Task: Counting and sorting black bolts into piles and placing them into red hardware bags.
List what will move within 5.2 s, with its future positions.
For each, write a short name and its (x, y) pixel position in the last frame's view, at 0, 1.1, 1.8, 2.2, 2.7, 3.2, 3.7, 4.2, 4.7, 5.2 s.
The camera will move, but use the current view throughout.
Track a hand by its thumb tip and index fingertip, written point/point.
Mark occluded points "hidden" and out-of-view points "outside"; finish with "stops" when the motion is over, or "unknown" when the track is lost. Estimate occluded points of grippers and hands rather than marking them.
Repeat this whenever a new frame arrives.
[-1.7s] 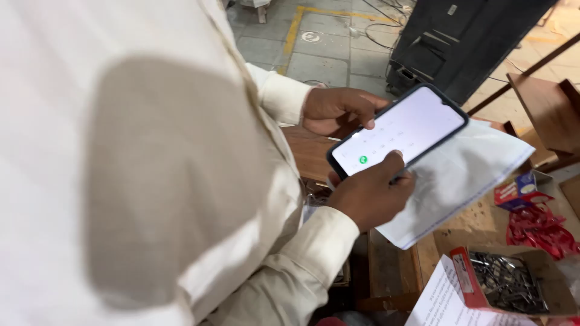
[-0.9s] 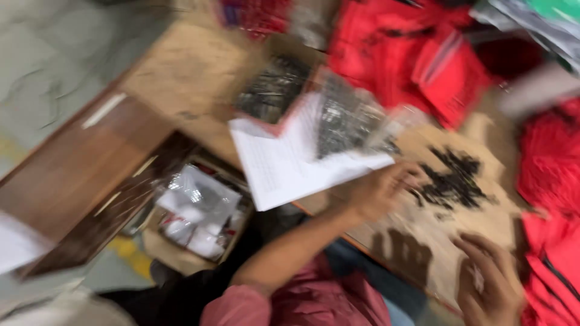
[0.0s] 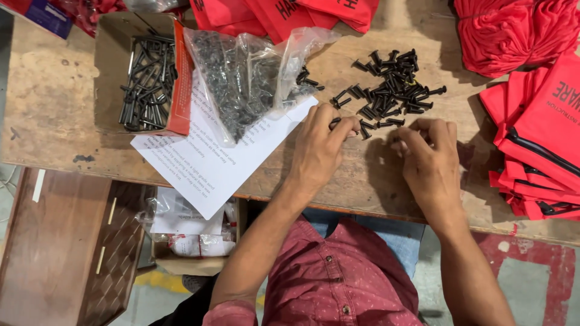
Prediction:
handful of black bolts: (337, 123) (360, 129) (365, 157) (366, 160) (370, 160) (366, 162) (366, 164) (365, 168) (357, 164) (360, 166)
handful of black bolts: hidden (400, 134) (431, 130) (430, 130) (433, 134) (435, 143) (438, 146) (437, 150) (434, 146) (421, 156)
left hand: (342, 135)/(353, 123) (361, 141)/(373, 128) (357, 151)/(369, 154) (370, 162)/(377, 135) (350, 154)/(375, 136) (336, 153)/(371, 138) (342, 156)/(372, 140) (363, 172)/(372, 143) (365, 177)/(367, 144) (335, 159)/(366, 142)
right hand: (409, 147)/(397, 131) (407, 139)/(407, 127) (428, 130)/(426, 125) (431, 132)/(422, 122) (479, 128)/(427, 115) (494, 124)/(445, 129) (465, 146)/(435, 122) (455, 161)/(433, 126) (452, 158)/(428, 124) (467, 140)/(413, 130)

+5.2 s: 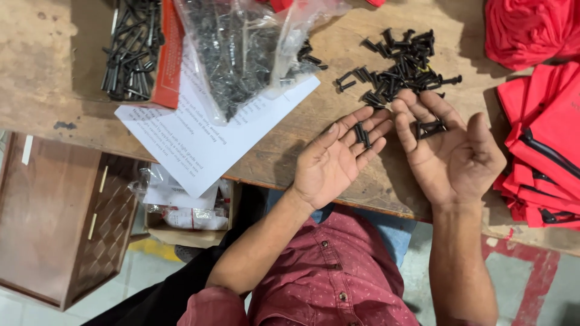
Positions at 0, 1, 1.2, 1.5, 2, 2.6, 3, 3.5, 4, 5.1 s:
red zippered hardware pouch: (557, 131) (557, 131) (557, 131) (557, 131) (557, 131) (557, 131) (557, 131) (564, 116) (444, 130) (413, 153)
handful of black bolts: (362, 135) (352, 141) (353, 139) (355, 141) (352, 139) (358, 138) (358, 146) (375, 170) (385, 179) (383, 176)
left hand: (334, 125)/(371, 108) (325, 116)/(367, 104) (326, 115)/(369, 104) (328, 114)/(373, 105) (325, 115)/(370, 104) (327, 117)/(371, 107) (347, 131)/(361, 117) (367, 153)/(379, 146) (374, 163)/(394, 148) (354, 132)/(390, 154)
right hand: (488, 113)/(426, 99) (434, 103)/(436, 85) (436, 108)/(433, 91) (432, 106)/(433, 94) (437, 122)/(440, 116) (392, 135)/(383, 119) (564, 166)/outside (539, 157)/(543, 148) (427, 155)/(425, 152) (415, 175)/(406, 177)

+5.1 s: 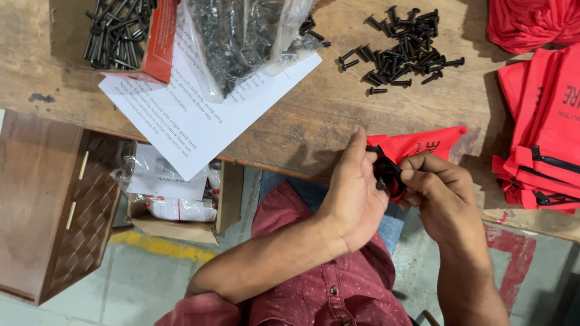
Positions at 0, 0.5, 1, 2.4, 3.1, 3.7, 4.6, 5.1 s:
red zippered hardware pouch: (412, 154) (402, 157) (397, 155) (368, 46) outside outside stops
handful of black bolts: hidden hidden hidden hidden hidden hidden (370, 92) (396, 110)
left hand: (352, 131)/(387, 154) (350, 133)/(395, 139) (366, 148)/(396, 149) (358, 164)/(345, 101) (311, 134)/(314, 113) (319, 91)/(329, 63) (314, 92)/(337, 73) (316, 92)/(337, 72)
right hand: (410, 175)/(401, 177) (408, 180)/(398, 182) (419, 183)/(410, 181) (355, 167)/(358, 123) outside (363, 83)/(359, 51) (383, 107)/(376, 83) (388, 115)/(378, 94)

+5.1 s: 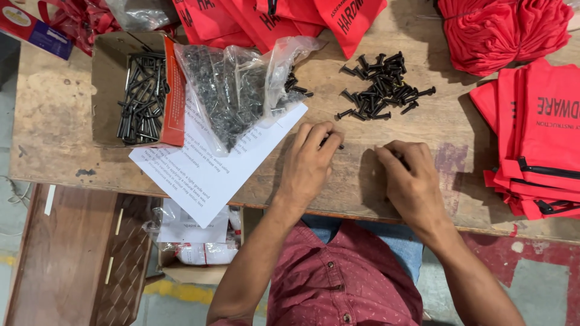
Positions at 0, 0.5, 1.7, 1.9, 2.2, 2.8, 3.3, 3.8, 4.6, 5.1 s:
handful of black bolts: (330, 141) (276, 185) (285, 137) (281, 150) (289, 149) (302, 149) (311, 161) stops
handful of black bolts: (397, 158) (394, 172) hidden hidden hidden hidden (400, 148) (399, 157) stops
left hand: (324, 150)/(339, 133) (273, 185)/(266, 168) (293, 135)/(295, 132) (267, 134)/(284, 140) (321, 130)/(321, 127) (298, 129)/(310, 137) (289, 139)/(329, 123) (282, 136)/(330, 122) (288, 145)/(326, 123) (312, 159)/(330, 125)
right hand: (392, 163)/(378, 147) (408, 169)/(400, 153) (359, 159)/(353, 151) (334, 157)/(335, 147) (401, 141)/(397, 145) (366, 137)/(368, 125) (432, 136)/(405, 140) (456, 137)/(393, 132) (444, 137)/(388, 130) (447, 138)/(390, 132)

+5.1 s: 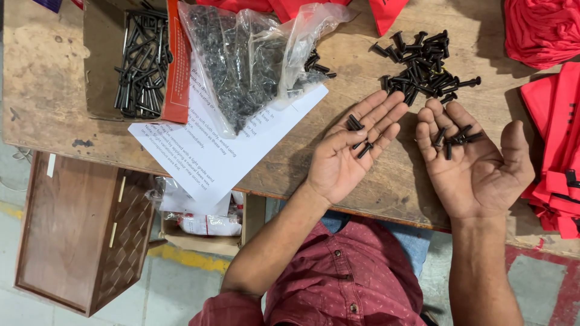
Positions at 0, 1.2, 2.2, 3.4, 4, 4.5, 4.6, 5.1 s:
red zippered hardware pouch: (571, 136) (571, 136) (571, 136) (571, 136) (508, 155) (442, 151) (439, 152) (422, 156)
handful of black bolts: (359, 134) (361, 132) (362, 135) (383, 165) (381, 181) (384, 181) (388, 180) (397, 182)
left hand: (362, 129)/(385, 91) (368, 158)/(388, 92) (368, 159)/(390, 96) (375, 146)/(390, 144) (372, 157)/(391, 159) (371, 162)/(396, 153) (374, 162)/(394, 155) (377, 159)/(401, 151)
right hand: (527, 121)/(454, 107) (447, 156)/(451, 111) (491, 143)/(454, 113) outside (472, 162)/(478, 151) (428, 146)/(423, 127) (423, 149)/(419, 130) (418, 153)/(421, 143)

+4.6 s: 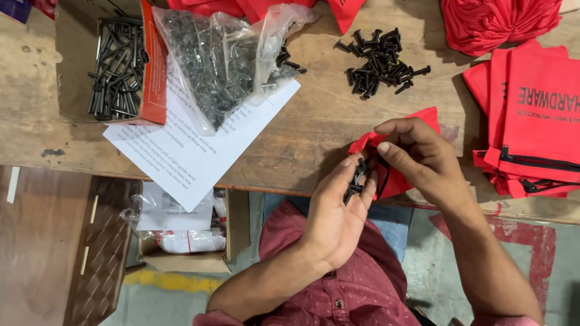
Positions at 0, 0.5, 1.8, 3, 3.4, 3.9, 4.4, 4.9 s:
red zippered hardware pouch: (399, 149) (384, 155) (379, 172) (375, 150) (349, 95) outside outside outside
left hand: (342, 164)/(359, 156) (345, 161)/(366, 152) (368, 196)/(370, 169) (382, 203)/(363, 166) (338, 152)/(339, 130) (334, 146)/(324, 106) (322, 141)/(325, 123) (345, 131)/(349, 118)
right hand: (385, 148)/(380, 131) (381, 152)/(382, 142) (372, 158)/(371, 151) (418, 141)/(426, 141) (339, 190)/(363, 135) (380, 28)/outside (396, 34)/(402, 2) (426, 96)/(424, 88)

